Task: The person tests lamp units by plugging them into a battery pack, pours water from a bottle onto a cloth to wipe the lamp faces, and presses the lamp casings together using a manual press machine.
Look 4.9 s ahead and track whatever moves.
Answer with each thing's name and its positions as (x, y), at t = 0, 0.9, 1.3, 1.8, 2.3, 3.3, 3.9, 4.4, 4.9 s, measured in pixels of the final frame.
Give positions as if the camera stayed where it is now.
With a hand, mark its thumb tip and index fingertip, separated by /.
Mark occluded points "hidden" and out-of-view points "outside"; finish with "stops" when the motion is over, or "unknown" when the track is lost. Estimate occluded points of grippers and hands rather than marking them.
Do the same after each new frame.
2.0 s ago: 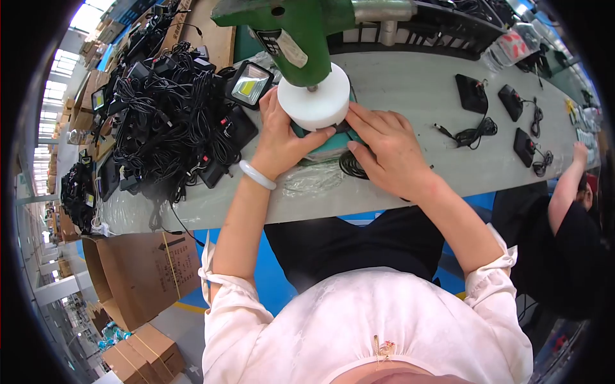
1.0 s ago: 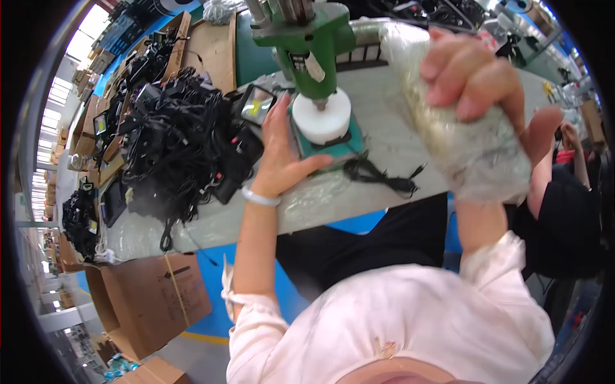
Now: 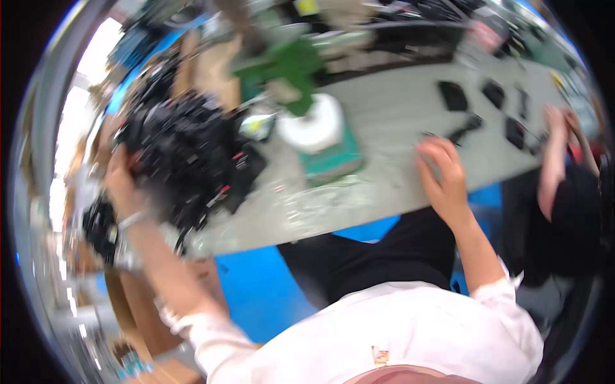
black lamp unit with cable: (453, 95) (411, 134) (350, 183) (324, 149) (329, 149) (291, 186) hidden hidden hidden
black lamp unit with cable: (515, 132) (515, 132) (515, 132) (515, 132) (515, 132) (515, 132) (414, 160) (402, 172) (332, 167)
left hand: (126, 155)/(124, 148) (410, 159)/(404, 119) (346, 216)/(328, 167) (315, 159)/(300, 126) (320, 158)/(303, 122) (298, 216)/(242, 164) (287, 182)/(278, 161) (411, 195)/(398, 153) (336, 195)/(313, 153)
right hand: (422, 158)/(421, 146) (440, 163)/(438, 141) (376, 191)/(371, 167) (345, 143)/(338, 129) (373, 115)/(364, 101) (386, 178)/(388, 146) (445, 179)/(445, 166) (442, 181)/(441, 170) (364, 181)/(357, 162)

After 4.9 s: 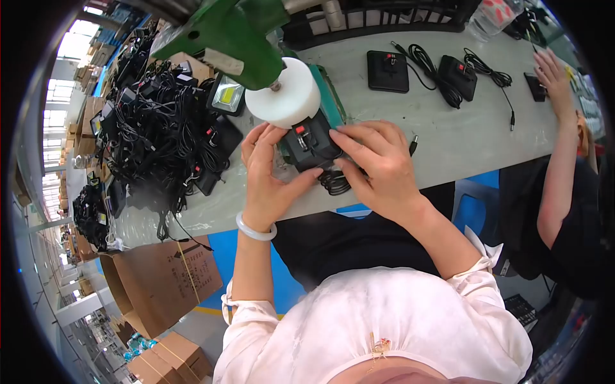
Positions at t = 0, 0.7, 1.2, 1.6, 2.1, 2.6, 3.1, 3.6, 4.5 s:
black lamp unit with cable: (310, 142) (303, 120) (302, 121) (302, 121) (180, 145) (124, 113) hidden hidden hidden
black lamp unit with cable: (387, 71) (387, 71) (387, 71) (387, 71) (388, 70) (379, 121) (327, 131) (325, 133) (300, 121)
left hand: (314, 174)/(286, 127) (300, 130)/(289, 99) (298, 146)/(249, 81) (302, 141)/(255, 77) (190, 164)/(147, 130) (123, 141)/(94, 129) (303, 165)/(268, 122) (313, 171)/(287, 124) (289, 139)/(269, 103)
right hand: (346, 161)/(337, 138) (329, 129)/(324, 103) unknown

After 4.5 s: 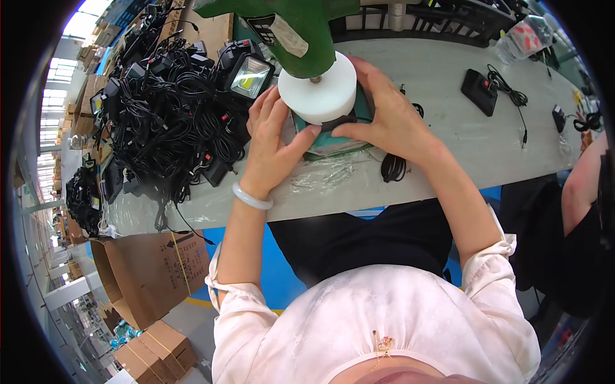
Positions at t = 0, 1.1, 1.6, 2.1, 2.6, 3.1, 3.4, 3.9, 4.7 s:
black lamp unit with cable: (332, 117) (329, 120) (332, 118) (339, 175) hidden hidden hidden hidden hidden
black lamp unit with cable: (479, 92) (479, 92) (479, 92) (479, 92) (482, 93) (433, 136) (435, 148) (335, 121) (333, 116)
left hand: (315, 134)/(298, 94) (301, 129)/(277, 84) (322, 135)/(292, 82) (313, 195)/(317, 163) (84, 110)/(79, 106) (424, 168)/(419, 118) (426, 179)/(428, 129) (333, 149)/(307, 102) (323, 127)/(292, 74)

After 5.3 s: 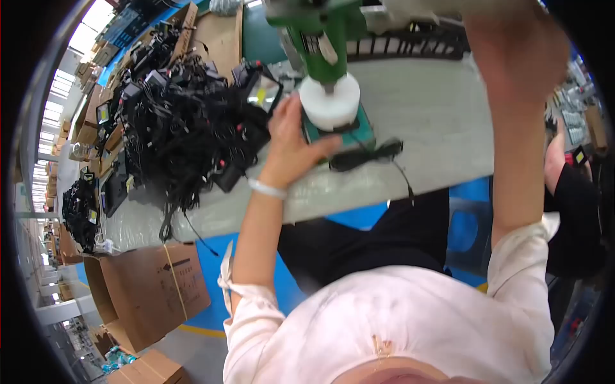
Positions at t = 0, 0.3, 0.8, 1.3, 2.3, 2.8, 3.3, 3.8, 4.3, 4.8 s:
black lamp unit with cable: (338, 126) (346, 157) (332, 190) (293, 203) (105, 184) (103, 190) (113, 213) (119, 211) (118, 198) (101, 217)
plastic-wrapped press lever: (452, 8) outside outside hidden hidden hidden hidden hidden hidden hidden
left hand: (334, 142)/(306, 92) (346, 184)/(314, 114) (312, 228)/(297, 214) (319, 280)/(321, 283) (192, 269)/(199, 272) (164, 261)/(169, 261) (117, 241)/(116, 237) (106, 225)/(105, 220) (99, 201)/(101, 198) (98, 211)/(93, 203)

